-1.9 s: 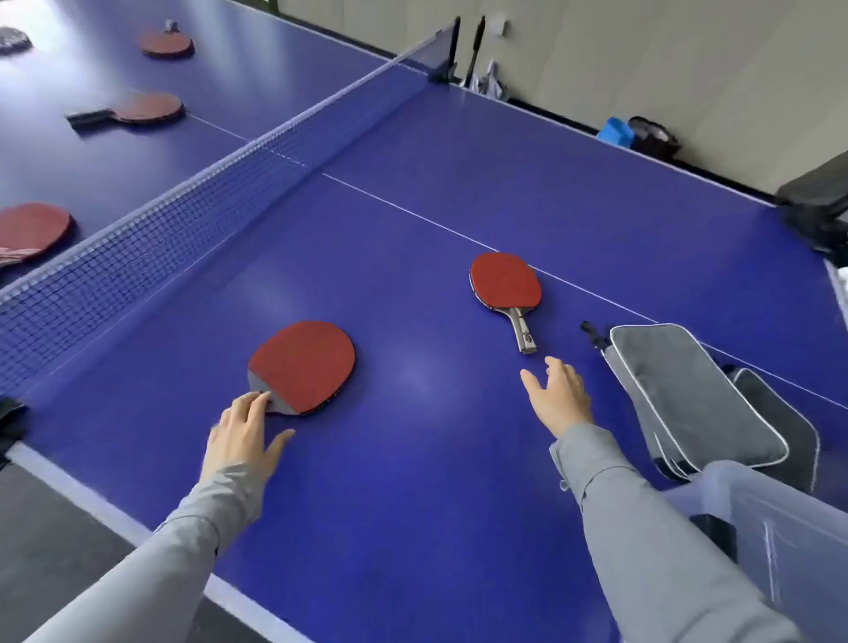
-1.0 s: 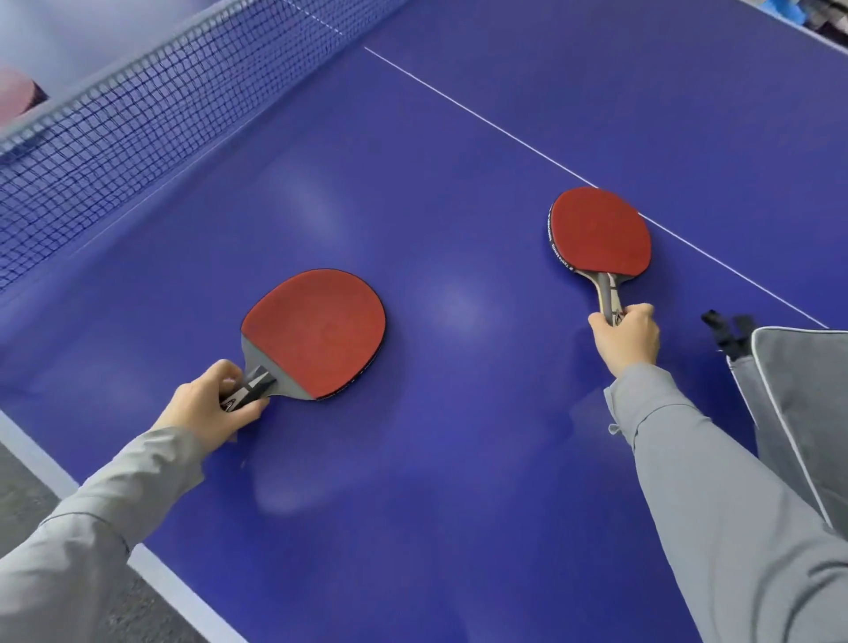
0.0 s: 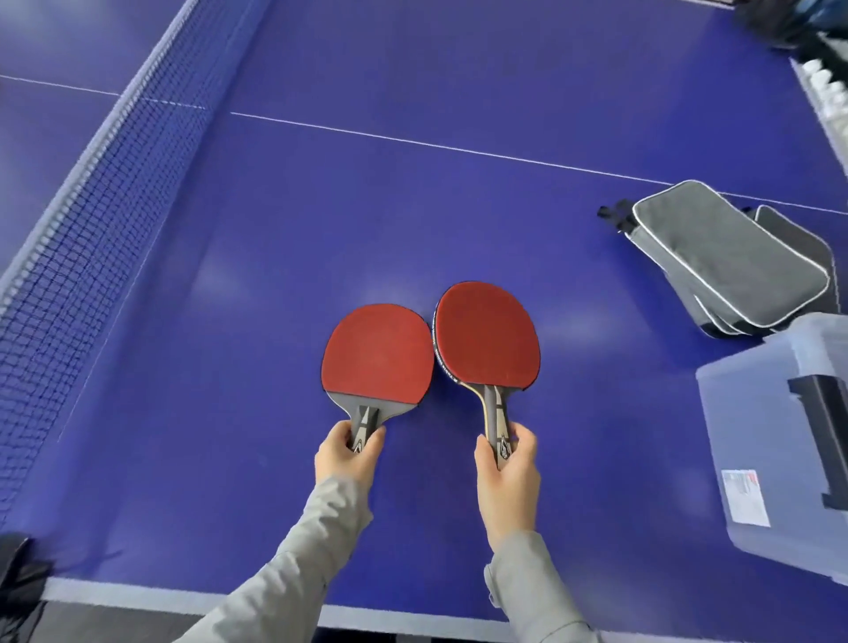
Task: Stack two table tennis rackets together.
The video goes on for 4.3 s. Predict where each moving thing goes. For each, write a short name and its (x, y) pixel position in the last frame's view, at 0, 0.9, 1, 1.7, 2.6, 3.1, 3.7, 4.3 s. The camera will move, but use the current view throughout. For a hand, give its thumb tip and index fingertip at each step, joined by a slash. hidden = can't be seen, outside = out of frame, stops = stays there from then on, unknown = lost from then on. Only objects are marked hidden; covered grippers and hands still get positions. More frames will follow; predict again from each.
red table tennis racket with dark handle: (376, 366) (335, 376) (334, 376) (332, 375) (81, 411) (69, 419) (78, 418) (81, 434)
red table tennis racket with light handle: (488, 349) (399, 364) (399, 364) (400, 364) (176, 372) (170, 375) (183, 375) (172, 365)
left hand: (378, 430)/(359, 450) (368, 454)/(384, 441) (364, 442)/(382, 443) (395, 449)/(372, 448) (144, 469)/(149, 465) (125, 466)/(126, 467) (146, 487)/(127, 476) (252, 456)/(213, 397)
right hand: (482, 438)/(500, 428) (363, 452)/(390, 438) (362, 455)/(389, 439) (378, 473)/(408, 447) (407, 497)/(437, 443) (409, 496)/(437, 443) (412, 498)/(438, 447) (437, 483)/(467, 433)

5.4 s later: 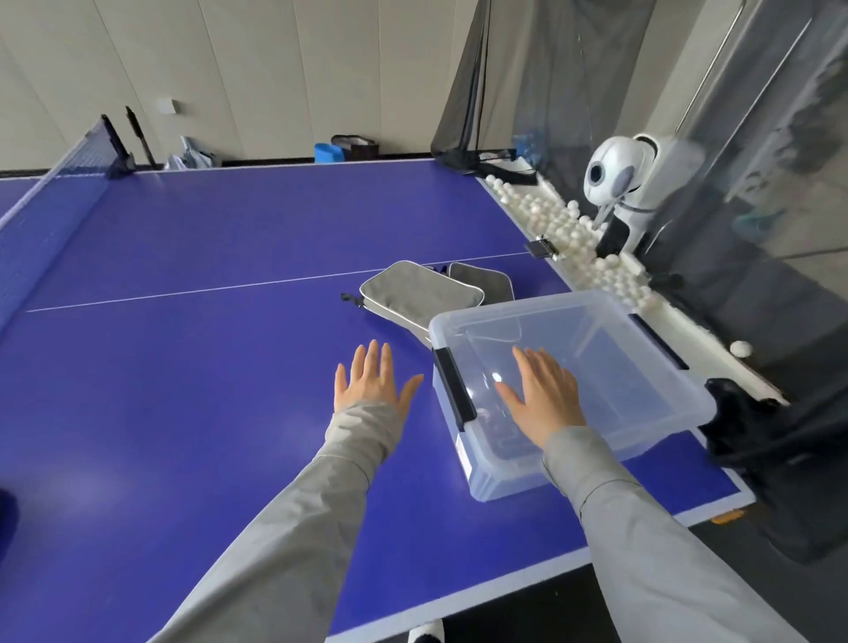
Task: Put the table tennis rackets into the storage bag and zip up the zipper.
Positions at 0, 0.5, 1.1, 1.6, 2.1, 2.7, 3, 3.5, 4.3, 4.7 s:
gray zippered racket bag: (419, 293) (419, 293) (423, 296) (430, 277) (344, 280) (151, 412) (124, 436) (124, 451) (116, 433) (110, 449)
left hand: (414, 373)/(381, 339) (459, 316)/(427, 301) (451, 317)/(429, 329) (446, 316)/(428, 329) (280, 271)/(302, 286) (128, 398)/(112, 374) (108, 420)/(108, 388) (118, 429)/(127, 396) (109, 413)/(114, 384) (107, 422)/(115, 387)
right hand: (502, 379)/(519, 344) (516, 300)/(528, 283) (466, 285)/(482, 285) (457, 257)/(467, 262) (398, 283)/(406, 272) (147, 310)/(144, 298) (148, 348)/(97, 343) (142, 376)/(145, 379) (151, 362)/(158, 360) (141, 366)/(146, 365)

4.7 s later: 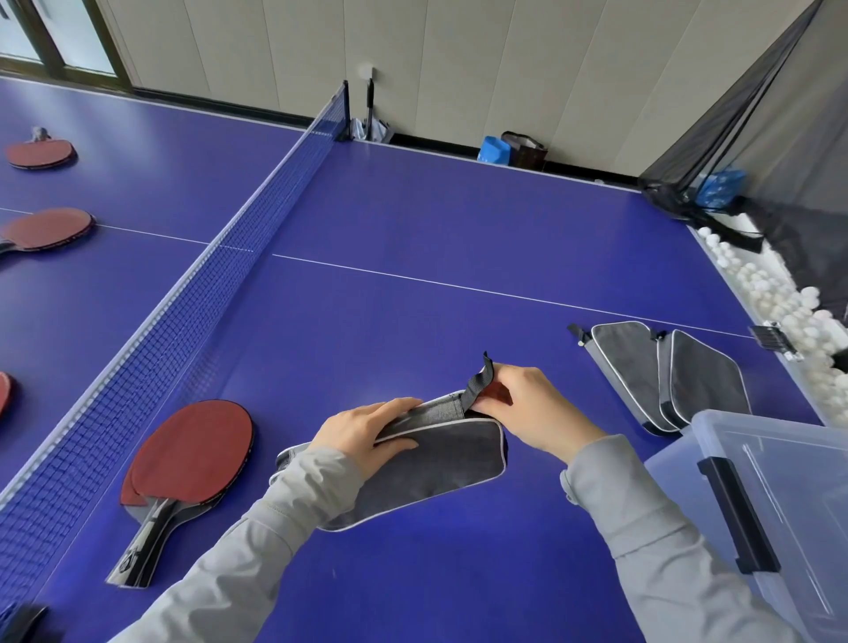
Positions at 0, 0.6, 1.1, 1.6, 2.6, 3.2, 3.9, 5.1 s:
gray zippered racket bag: (408, 461) (398, 482) (397, 436) (411, 395) (397, 375) (433, 419) (451, 422) (413, 509)
left hand: (417, 436)/(420, 399) (402, 440)/(411, 403) (371, 392)/(369, 367) (356, 352)/(345, 347) (346, 371)/(318, 384) (379, 394)/(365, 386) (470, 466)/(450, 430) (309, 526)/(292, 480)
right hand: (467, 397)/(472, 398) (487, 389)/(495, 392) (538, 391)/(536, 394) (513, 427)/(514, 430) (417, 487)/(418, 490) (532, 433)/(495, 429) (463, 484)/(459, 463) (519, 576)/(537, 528)

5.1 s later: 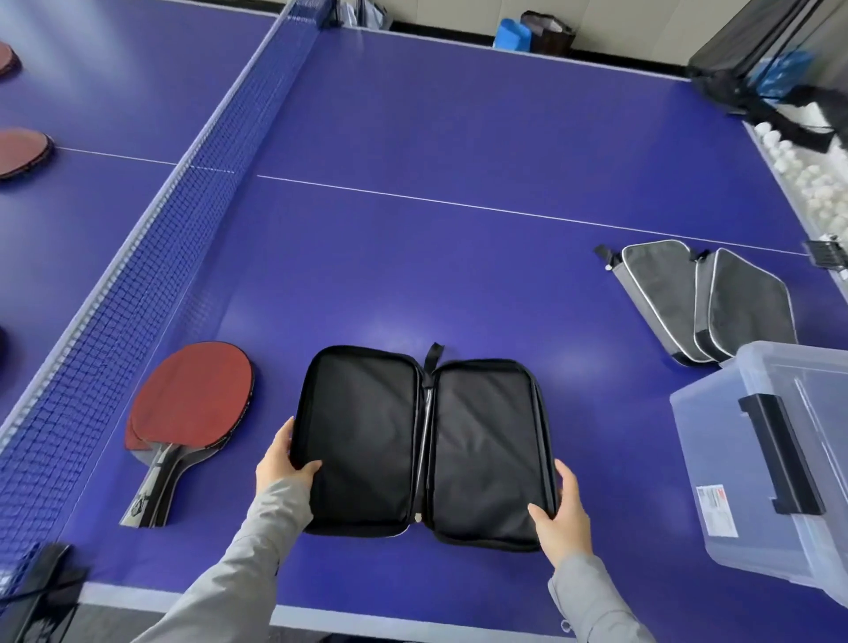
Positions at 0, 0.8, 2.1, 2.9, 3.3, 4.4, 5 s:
red table tennis racket with dark handle: (136, 440) (128, 437) (280, 392) (454, 447) (448, 446) (450, 441) (450, 463)
red table tennis racket with light handle: (188, 407) (184, 403) (331, 367) (504, 429) (498, 426) (495, 426) (490, 430)
left hand: (318, 466)/(298, 421) (191, 475)/(131, 458) (329, 443)/(311, 458) (498, 493)/(470, 497) (503, 497)/(465, 496) (460, 435)/(449, 411) (411, 438)/(389, 410)
right hand: (534, 510)/(553, 464) (513, 523)/(529, 475) (517, 514)/(541, 464) (523, 525)/(541, 473) (525, 523)/(544, 472) (526, 434)/(544, 407) (534, 454)/(547, 430)

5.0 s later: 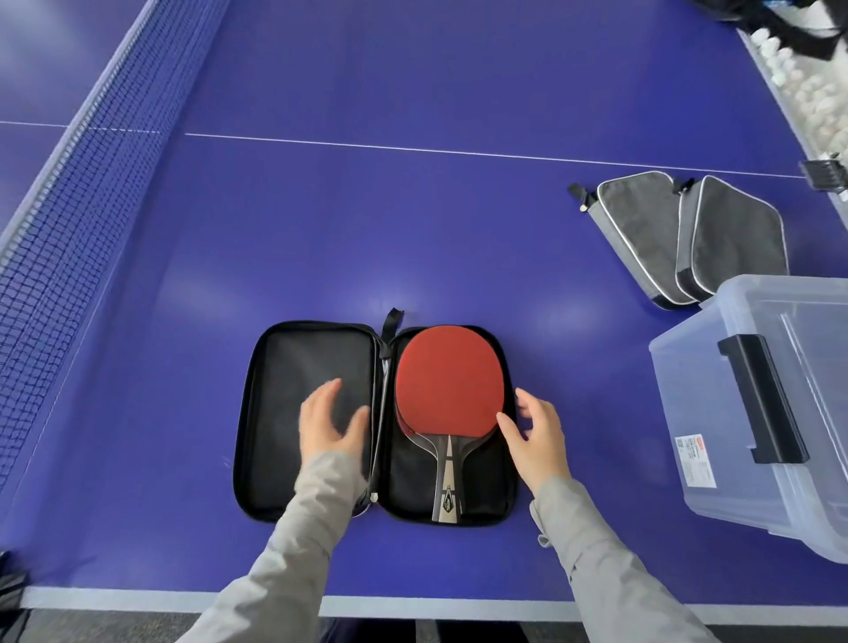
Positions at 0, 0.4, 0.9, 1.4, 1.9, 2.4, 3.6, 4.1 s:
gray zippered racket bag: (376, 423) (378, 423) (426, 419) (456, 418) (455, 423) (468, 428) (429, 353) (406, 360)
left hand: (362, 410)/(338, 383) (259, 482)/(236, 465) (371, 537)/(381, 461) (400, 442)/(377, 412) (415, 402)/(391, 396) (438, 411)/(416, 410) (417, 354)/(386, 360) (386, 360)/(360, 368)
right hand: (500, 416)/(515, 390) (503, 488)/(516, 441) (487, 431)/(488, 404) (508, 418)/(516, 421) (511, 431)/(521, 413) (528, 429)/(532, 408) (478, 452)/(494, 459) (522, 450)/(535, 462)

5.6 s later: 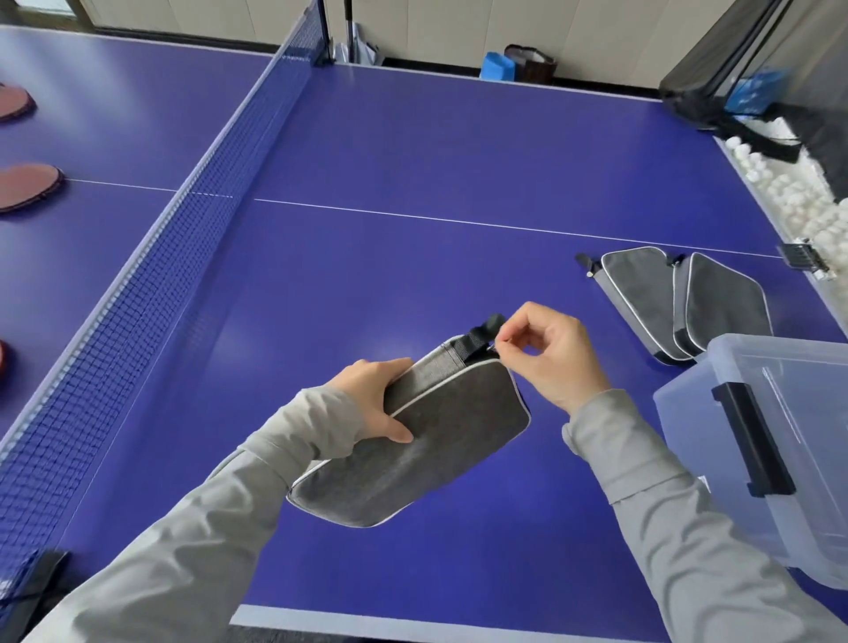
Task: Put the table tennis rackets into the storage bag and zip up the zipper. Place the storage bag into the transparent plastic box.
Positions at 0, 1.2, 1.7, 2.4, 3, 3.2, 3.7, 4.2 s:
gray zippered racket bag: (417, 435) (184, 442) (190, 447) (177, 449) hidden hidden hidden hidden
left hand: (415, 436)/(414, 394) (169, 424)/(164, 409) (171, 430)/(149, 416) (406, 425)/(393, 370) (745, 496)/(708, 420) (813, 502)/(748, 429) (833, 451)/(732, 391) (811, 463)/(744, 417)
right hand: (502, 347)/(504, 347) (423, 516)/(454, 459) (421, 520)/(452, 459) (506, 438)/(542, 399) outside outside outside outside

